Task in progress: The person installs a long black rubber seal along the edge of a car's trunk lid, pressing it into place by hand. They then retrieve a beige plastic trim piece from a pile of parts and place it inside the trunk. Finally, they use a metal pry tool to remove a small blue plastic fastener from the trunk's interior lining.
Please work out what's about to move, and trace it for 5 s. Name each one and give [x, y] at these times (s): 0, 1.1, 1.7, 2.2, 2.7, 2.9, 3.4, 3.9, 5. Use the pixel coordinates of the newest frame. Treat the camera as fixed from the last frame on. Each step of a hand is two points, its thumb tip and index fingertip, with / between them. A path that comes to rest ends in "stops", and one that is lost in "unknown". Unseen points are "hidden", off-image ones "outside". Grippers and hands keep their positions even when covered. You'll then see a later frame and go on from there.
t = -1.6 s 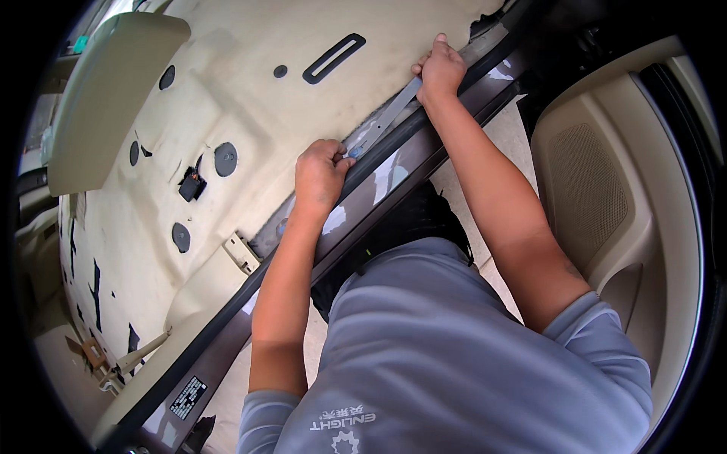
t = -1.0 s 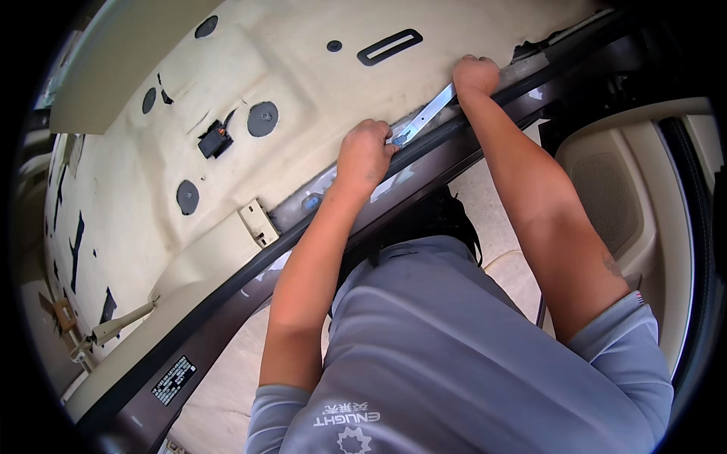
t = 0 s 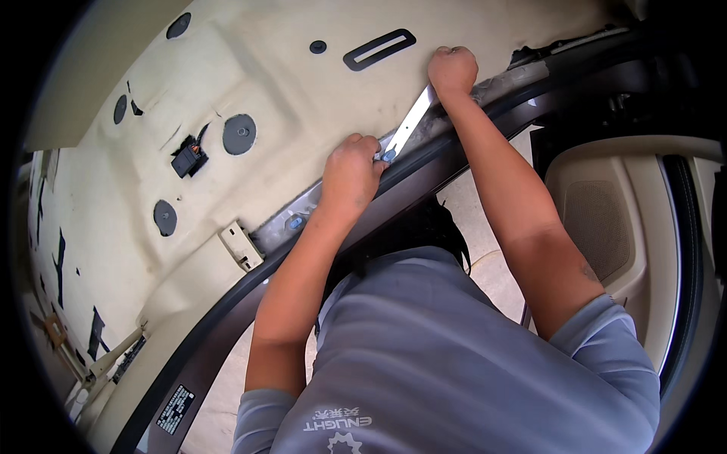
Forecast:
metal pry tool: [413, 117] [460, 128] [452, 110] [456, 106] [459, 121] [454, 121] [454, 121] [450, 113] [469, 119]
small blue plastic fastener: [389, 155] [389, 155] [391, 156] [351, 147] hidden hidden hidden hidden hidden
left hand: [381, 167]/[375, 154] [389, 182]/[384, 171] [387, 180]/[382, 167] [343, 163]/[352, 167] [382, 169]/[381, 158] [384, 165]/[381, 155] [379, 166]/[377, 161] [379, 165]/[377, 160] [378, 168]/[373, 164]
right hand: [448, 49]/[447, 57] [515, 82]/[521, 89] [498, 68]/[498, 79] [501, 60]/[493, 74] [508, 70]/[502, 66] [500, 67]/[496, 62] [495, 78]/[493, 70] [481, 63]/[483, 66] [502, 84]/[489, 95]

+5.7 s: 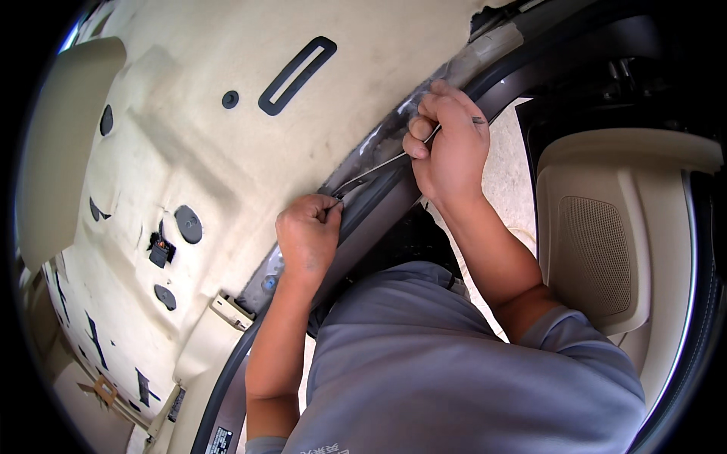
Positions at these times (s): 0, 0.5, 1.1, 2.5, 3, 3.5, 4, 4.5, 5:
metal pry tool: [400, 155] [390, 148] [333, 100] [269, 166] stops
small blue plastic fastener: hidden hidden [281, 268] [293, 360] [320, 378] [324, 387] [322, 394] stops
left hand: [335, 208]/[331, 208] [334, 209]/[331, 209] [313, 252]/[305, 256] [279, 356]/[292, 330] [312, 371]/[308, 359] [317, 378]/[313, 372] [317, 392]/[312, 389] [318, 398]/[313, 387] [319, 391]/[312, 388]
right hand: [430, 100]/[430, 102] [417, 86]/[429, 95] [362, 45]/[367, 55] [317, 359]/[310, 345] [327, 369]/[325, 358] [330, 374]/[332, 371] [334, 372]/[330, 373] [334, 377]/[331, 376] [336, 379]/[332, 381]

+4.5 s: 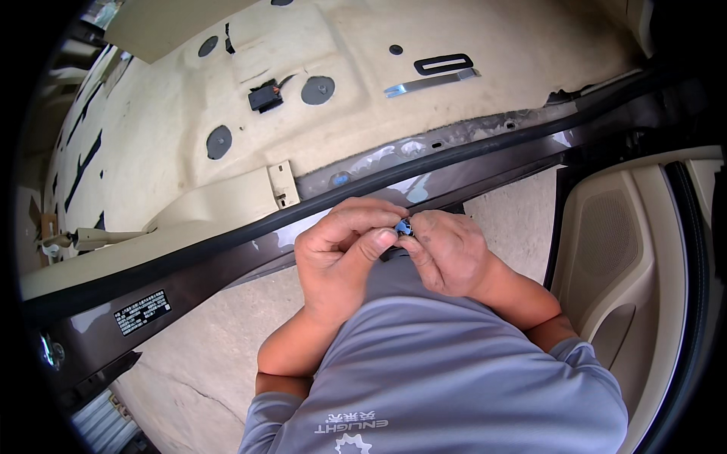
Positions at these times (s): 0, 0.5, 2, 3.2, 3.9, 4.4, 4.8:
metal pry tool: [432, 82] [432, 82] [432, 82] [431, 87] [421, 147] [381, 136] [376, 130]
small blue plastic fastener: [403, 227] [400, 231] [391, 185] [392, 54] stops
left hand: [392, 233]/[393, 220] [388, 236]/[390, 223] [370, 208]/[378, 189] [337, 187]/[333, 187] [349, 175]/[353, 159] [376, 189]/[374, 172] [362, 187]/[358, 172]
right hand: [400, 241]/[409, 226] [399, 245]/[406, 233] [387, 190]/[401, 190] [461, 82]/[446, 74] [438, 158]/[437, 140] [425, 63]/[418, 73] [409, 77]/[408, 90]

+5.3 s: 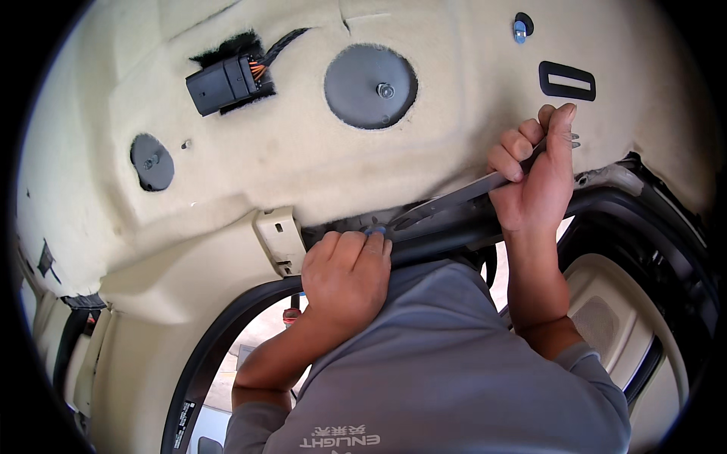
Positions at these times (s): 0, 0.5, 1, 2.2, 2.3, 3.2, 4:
metal pry tool: [477, 188] [464, 187] [473, 210] [484, 229] [480, 230] [486, 247] [492, 246]
left hand: [380, 245]/[380, 234] [377, 250]/[376, 238] [378, 252]/[377, 237] [452, 256]/[467, 228] [490, 249]/[510, 204] [489, 258]/[486, 256] [508, 260]/[485, 258]
right hand: [578, 108]/[546, 125] [562, 89]/[540, 140] [597, 140]/[560, 172] [605, 210]/[569, 221] [597, 221]/[567, 224] [600, 275]/[575, 270] [518, 274]/[519, 275]

